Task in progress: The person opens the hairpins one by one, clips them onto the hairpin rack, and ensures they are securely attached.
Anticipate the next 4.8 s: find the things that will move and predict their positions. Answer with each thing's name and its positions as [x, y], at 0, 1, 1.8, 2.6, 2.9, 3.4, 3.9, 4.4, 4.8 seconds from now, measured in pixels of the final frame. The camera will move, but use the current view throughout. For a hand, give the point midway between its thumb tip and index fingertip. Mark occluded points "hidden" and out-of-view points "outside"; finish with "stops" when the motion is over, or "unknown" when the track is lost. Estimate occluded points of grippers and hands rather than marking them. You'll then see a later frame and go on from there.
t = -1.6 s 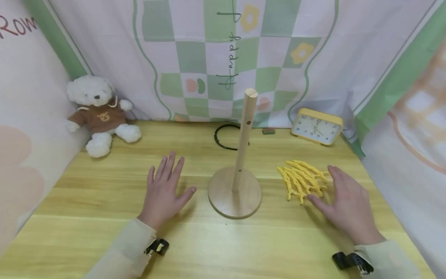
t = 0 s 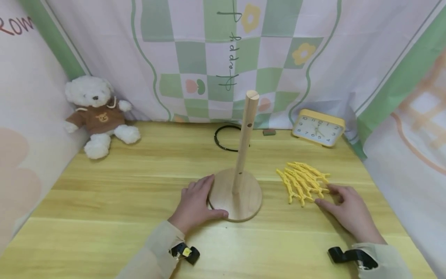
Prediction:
yellow hair clip: [309, 181] [317, 181] [300, 184] [274, 191] [266, 193] [256, 196] [256, 194] [250, 193] [247, 192]
right hand: [330, 192] [336, 193] [318, 195] [297, 203] [289, 204] [279, 206] [278, 204] [272, 202] [269, 201]

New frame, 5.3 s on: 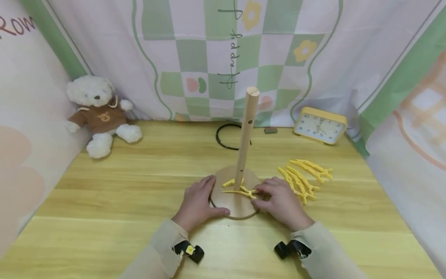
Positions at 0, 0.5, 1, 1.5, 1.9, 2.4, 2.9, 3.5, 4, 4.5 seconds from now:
right hand: [261, 197] [261, 195] [262, 193] [269, 187] [288, 178] [316, 169] [341, 168] [337, 171] [340, 171] [335, 176]

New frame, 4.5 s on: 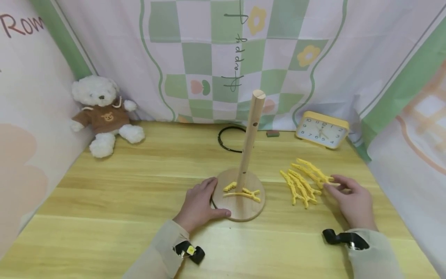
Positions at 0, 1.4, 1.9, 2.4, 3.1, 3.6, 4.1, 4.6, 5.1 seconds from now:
yellow hair clip: [316, 170] [270, 185] [264, 186] [258, 187] [252, 188] [251, 187] [251, 187] [248, 186] [244, 187]
right hand: [337, 180] [293, 193] [287, 195] [283, 196] [275, 198] [274, 197] [274, 196] [271, 194] [267, 194]

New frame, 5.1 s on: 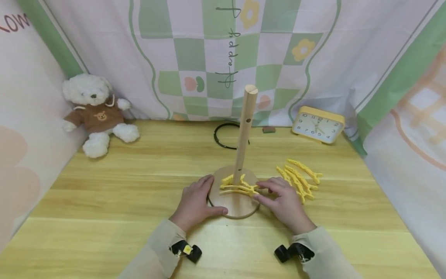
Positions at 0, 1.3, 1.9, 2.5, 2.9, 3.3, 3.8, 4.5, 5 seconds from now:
yellow hair clip: [306, 170] [306, 170] [306, 170] [306, 170] [306, 170] [309, 165] [290, 166] [271, 173] [263, 176]
right hand: [264, 191] [271, 184] [303, 176] [327, 172] [326, 175] [327, 172] [309, 174] [292, 181] [285, 186]

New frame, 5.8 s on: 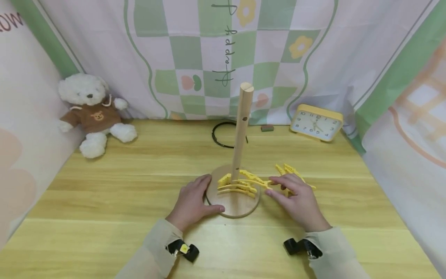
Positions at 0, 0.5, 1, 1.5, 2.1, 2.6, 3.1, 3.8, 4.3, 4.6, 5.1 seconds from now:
yellow hair clip: [254, 178] [247, 178] [246, 177] [246, 177] [246, 177] [245, 177] [241, 179] stops
right hand: [276, 186] [272, 186] [272, 184] [271, 184] [271, 184] [268, 184] [264, 185] [265, 185] [266, 184] [270, 183] [291, 180]

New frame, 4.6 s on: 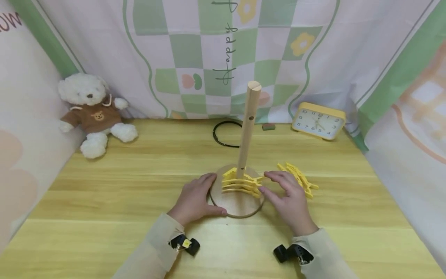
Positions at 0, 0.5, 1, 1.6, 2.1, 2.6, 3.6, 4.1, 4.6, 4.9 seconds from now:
yellow hair clip: [302, 175] [302, 175] [302, 175] [302, 175] [296, 172] [302, 170] [273, 170] [263, 174] [258, 173] [259, 173]
right hand: [271, 182] [293, 179] [310, 179] [320, 178] [318, 179] [323, 176] [298, 181] [288, 183] [284, 182] [284, 182]

